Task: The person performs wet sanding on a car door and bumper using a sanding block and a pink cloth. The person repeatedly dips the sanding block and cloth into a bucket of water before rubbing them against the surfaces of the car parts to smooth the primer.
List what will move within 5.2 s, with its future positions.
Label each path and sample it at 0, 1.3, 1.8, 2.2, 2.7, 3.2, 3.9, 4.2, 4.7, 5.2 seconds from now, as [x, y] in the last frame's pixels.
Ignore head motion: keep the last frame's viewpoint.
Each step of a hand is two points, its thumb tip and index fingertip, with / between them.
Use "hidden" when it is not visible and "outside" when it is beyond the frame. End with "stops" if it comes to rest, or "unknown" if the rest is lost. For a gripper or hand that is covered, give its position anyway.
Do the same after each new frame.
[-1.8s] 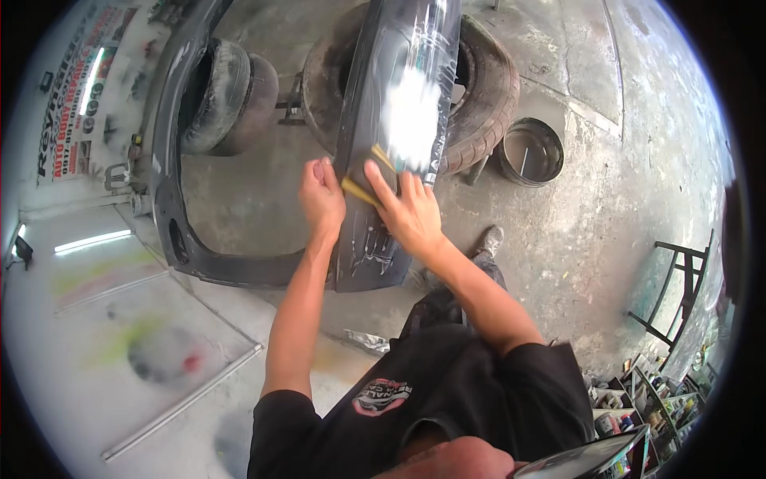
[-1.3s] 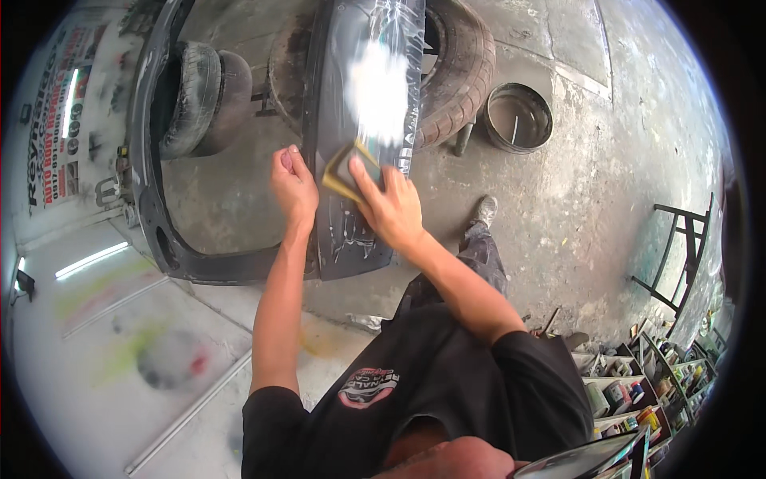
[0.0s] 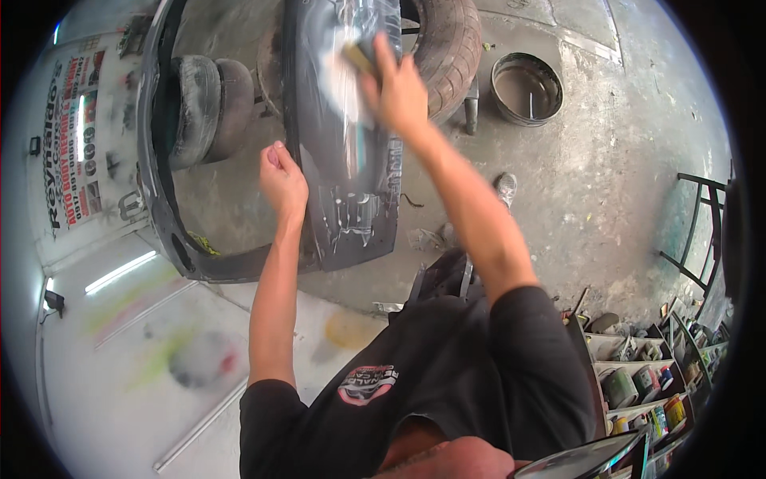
black and yellow sanding block: [365, 57] [352, 113] [369, 65] [372, 152] [380, 121] [377, 87] [368, 108] [390, 58] [386, 18] [376, 16]
right hand: [363, 78]/[380, 37] [359, 124]/[376, 77] [363, 87]/[393, 46] [366, 173]/[389, 128] [373, 143]/[407, 104] [368, 105]/[403, 64] [363, 131]/[393, 87] [380, 80]/[417, 49] [375, 33]/[411, 8] [370, 36]/[394, 2]

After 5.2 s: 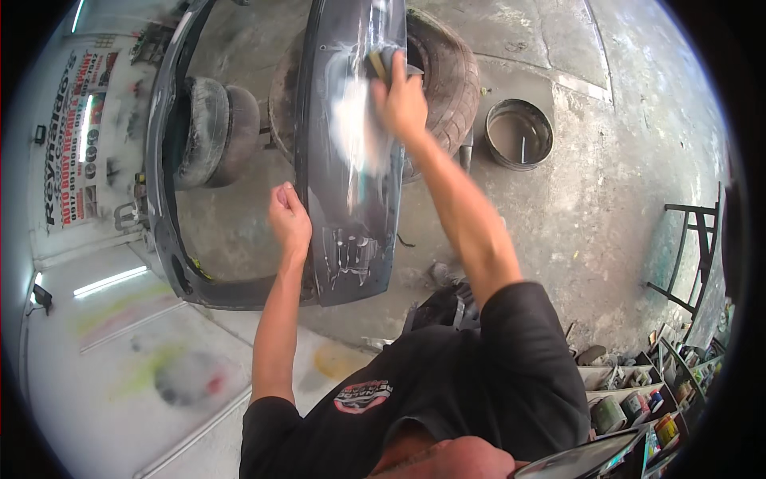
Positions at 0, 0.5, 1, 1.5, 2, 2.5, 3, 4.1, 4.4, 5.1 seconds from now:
black and yellow sanding block: [382, 66] [357, 91] [353, 124] [344, 169] [368, 151] [378, 168] [354, 141] [359, 36] [339, 169] [333, 52]
right hand: [374, 85]/[399, 53] [355, 115]/[371, 74] [355, 150]/[369, 104] [348, 193]/[353, 150] [362, 171]/[389, 128] [372, 186]/[408, 151] [360, 163]/[366, 118] [362, 58]/[367, 20] [354, 184]/[336, 146] [340, 69]/[338, 31]

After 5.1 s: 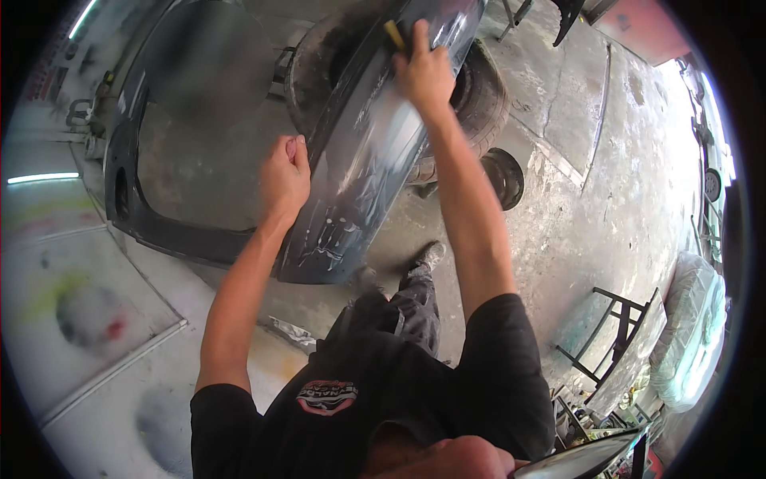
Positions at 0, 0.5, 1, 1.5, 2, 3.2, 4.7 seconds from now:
black and yellow sanding block: [401, 37] [375, 43] [361, 56] [382, 81] [383, 94] [424, 54] [437, 87]
pink cloth: [291, 148] [288, 151] [281, 150] [282, 151] [272, 153] [267, 147] [273, 142]
right hand: [397, 56]/[419, 23] [375, 62]/[393, 26] [361, 83]/[381, 40] [376, 101]/[403, 65] [377, 113]/[411, 79] [415, 70]/[445, 48] [423, 96]/[461, 91]

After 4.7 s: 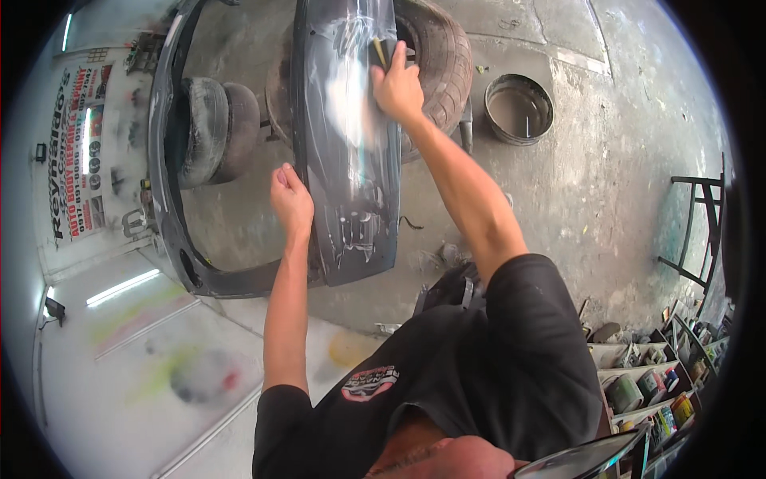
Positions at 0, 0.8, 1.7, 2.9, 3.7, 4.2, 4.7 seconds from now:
black and yellow sanding block: [382, 55] [381, 82] [346, 113] [308, 4] [572, 313] [583, 305] [553, 300]
pink cloth: [281, 177] [278, 180] [279, 185] [276, 185] [279, 111] stops
left hand: [286, 164]/[292, 177] [280, 165]/[288, 178] [285, 169]/[291, 179] [270, 174]/[266, 169] [371, 169]/[350, 121] [380, 51]/[354, 15] [382, 201]/[360, 155]
right hand: [375, 70]/[406, 44] [371, 95]/[407, 68] [352, 132]/[355, 89] [313, 21]/outside [566, 310]/[567, 309] [576, 306]/[587, 304] [546, 301]/[557, 295]

